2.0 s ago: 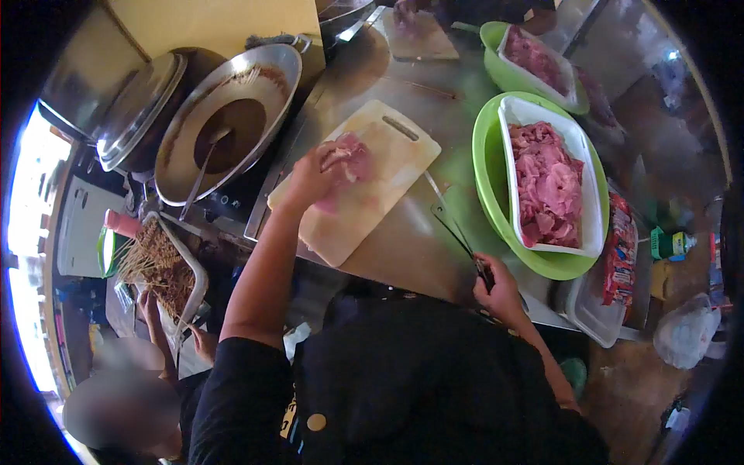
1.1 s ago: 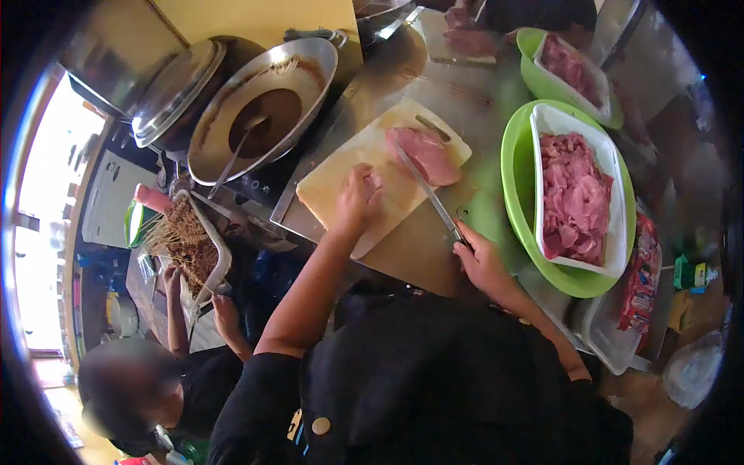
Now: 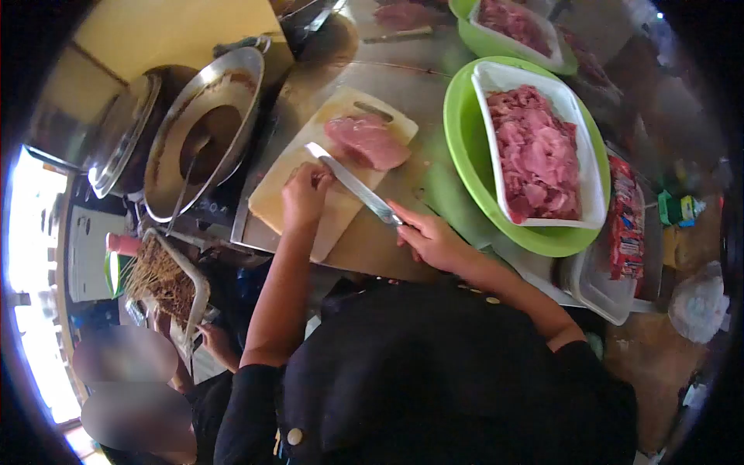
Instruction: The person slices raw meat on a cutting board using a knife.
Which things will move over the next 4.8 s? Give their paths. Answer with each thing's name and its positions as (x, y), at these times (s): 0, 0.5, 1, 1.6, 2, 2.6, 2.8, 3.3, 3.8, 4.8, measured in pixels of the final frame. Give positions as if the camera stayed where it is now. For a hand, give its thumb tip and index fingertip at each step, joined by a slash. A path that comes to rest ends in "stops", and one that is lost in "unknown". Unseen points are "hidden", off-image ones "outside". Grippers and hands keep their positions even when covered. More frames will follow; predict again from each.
long knife with black handle: (364, 193) (363, 200) (355, 207) (388, 226) (358, 207) (328, 194) (325, 192) (340, 202) (341, 202) (369, 208)
small piece of raw meat: (319, 179) (322, 180) (333, 178) (333, 178) (333, 178) (333, 178) (333, 178) (333, 178) (333, 178) (308, 201)
pale scrap of meat trimming: hidden hidden hidden (311, 197) (317, 191) hidden hidden hidden (353, 64) (363, 101)
left hand: (328, 175)/(322, 173) (324, 187)/(317, 179) (321, 193)/(318, 188) (311, 196)/(303, 194) (317, 198)/(300, 190) (315, 201)/(316, 202) (324, 207)/(319, 205) (368, 105)/(352, 86) (351, 49)/(347, 56) (303, 198)/(291, 187)
right hand: (400, 230)/(388, 201) (399, 234)/(387, 205) (386, 229)/(369, 202) (440, 262)/(426, 234) (401, 238)/(386, 208) (375, 234)/(357, 200) (369, 230)/(352, 200) (371, 226)/(352, 198) (370, 226)/(353, 198) (404, 248)/(389, 213)

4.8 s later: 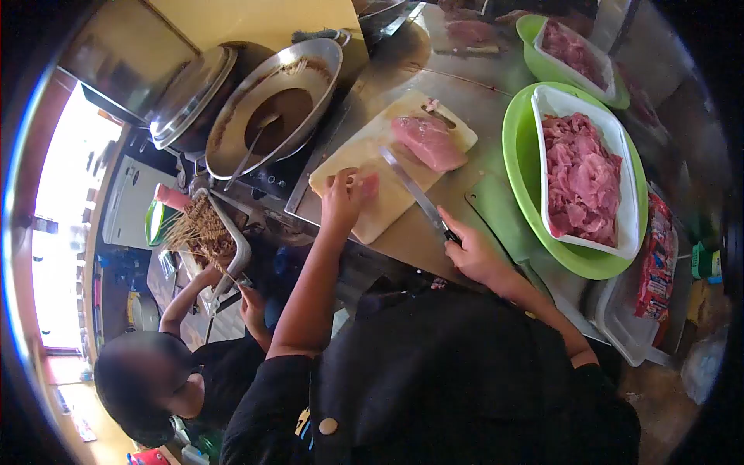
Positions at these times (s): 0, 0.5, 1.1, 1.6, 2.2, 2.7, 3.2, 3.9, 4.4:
long knife with black handle: (423, 201) (408, 196) (431, 199) (426, 186) (414, 194) (418, 195) (426, 196) (418, 200) (407, 205)
left hand: (363, 182)/(353, 170) (370, 177)/(368, 170) (373, 198)/(370, 178) (366, 172)/(359, 164) (386, 180)/(377, 171) (378, 199)/(372, 171) (383, 193)/(366, 155) (370, 182)/(369, 162) (385, 201)/(375, 171)
right hand: (449, 244)/(440, 210) (437, 240)/(426, 206) (454, 241)/(450, 209) (449, 239)/(447, 210) (434, 230)/(428, 198) (444, 236)/(439, 210) (452, 235)/(446, 211) (444, 234)/(434, 215) (434, 237)/(425, 218)

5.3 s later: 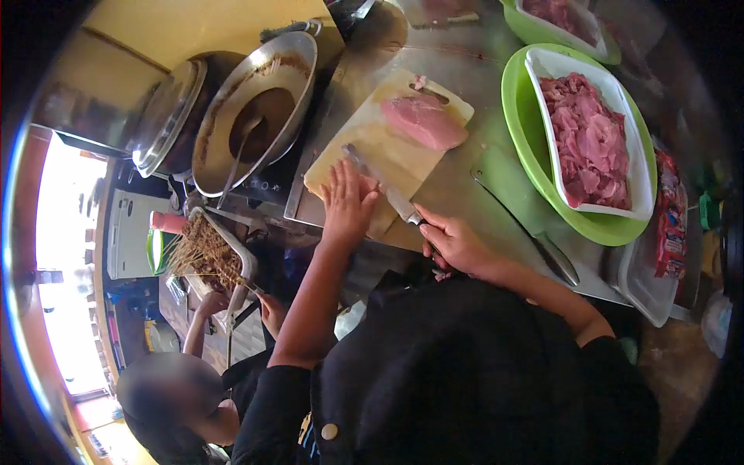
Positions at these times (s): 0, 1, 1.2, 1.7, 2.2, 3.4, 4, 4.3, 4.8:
long knife with black handle: (395, 199) (391, 156) (410, 144) (435, 160) (422, 180) (424, 186) (443, 181) (427, 169) (415, 174)
small piece of raw meat: (369, 186) (381, 163) (378, 164) (373, 157) (374, 151) (385, 161) (381, 161) hidden hidden
left hand: (373, 193)/(346, 162) (377, 176)/(367, 158) (360, 170)/(357, 151) (375, 165)/(370, 151) (376, 159)/(367, 145) (395, 185)/(372, 155) (392, 182)/(370, 157) (390, 173)/(371, 146) (404, 185)/(376, 148)
right hand: (425, 230)/(414, 206) (415, 191)/(409, 167) (436, 189)/(431, 160) (467, 214)/(460, 180) (453, 221)/(443, 190) (469, 248)/(454, 199) (474, 227)/(466, 187) (461, 209)/(450, 185) (446, 211)/(435, 187)

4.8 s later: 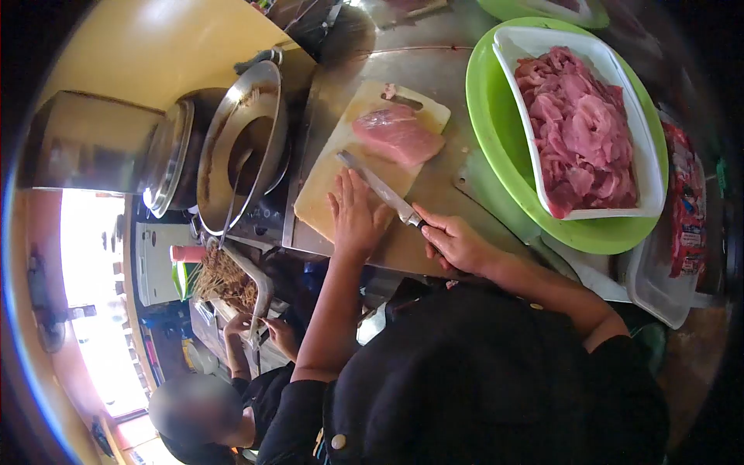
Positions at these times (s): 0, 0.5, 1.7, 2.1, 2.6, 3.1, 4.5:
long knife with black handle: (389, 196) (371, 183) (376, 207) (393, 227) (394, 222) (394, 229) (357, 199)
left hand: (384, 206)/(351, 172) (386, 204)/(351, 174) (380, 208)/(347, 176) (380, 205)/(343, 176) (342, 195)/(335, 193) (351, 187)/(341, 188) (353, 195)/(349, 196)
right hand: (424, 231)/(413, 205) (401, 218)/(391, 196) (404, 242)/(397, 216) (423, 262)/(413, 236) (436, 267)/(421, 233) (440, 271)/(422, 236) (389, 220)/(372, 197)

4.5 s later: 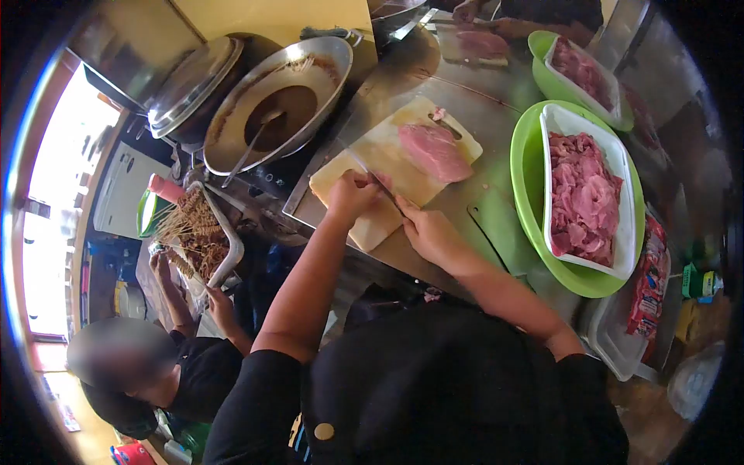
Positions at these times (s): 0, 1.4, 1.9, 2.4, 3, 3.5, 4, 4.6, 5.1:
long knife with black handle: (386, 191) (417, 220) (406, 208) (404, 220) (405, 210) (406, 204) (419, 212) stops
thin slice of raw meat: hidden hidden hidden (366, 184) (399, 86) hidden hidden hidden hidden
left hand: (378, 187)/(371, 188) (366, 194)/(358, 193) (365, 190)/(353, 190) (370, 190)/(364, 188) (384, 73)/(366, 59) (345, 135)/(343, 123) (377, 181)/(372, 163) (397, 200)/(378, 168) (403, 206)/(383, 173)
right hand: (407, 220)/(399, 195) (451, 267)/(446, 235) (441, 260)/(437, 228) (438, 265)/(432, 235) (430, 245)/(423, 217) (439, 251)/(429, 225) (448, 253)/(442, 226) stops

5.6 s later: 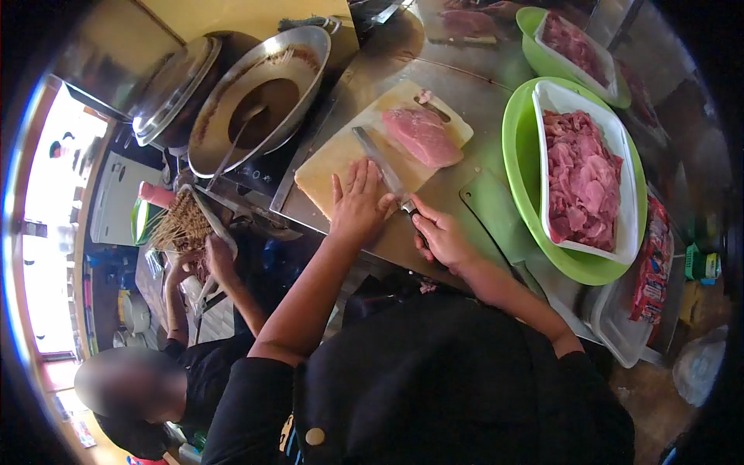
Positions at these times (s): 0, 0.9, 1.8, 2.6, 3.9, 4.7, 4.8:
long knife with black handle: (388, 174) (384, 180) (388, 190) (408, 226) (410, 222) stops
right hand: (416, 222)/(410, 198) (411, 227)/(405, 200) (419, 235)/(412, 209) (439, 268)/(431, 240) (445, 270)/(436, 237) (448, 271)/(441, 243) (449, 272)/(442, 244)

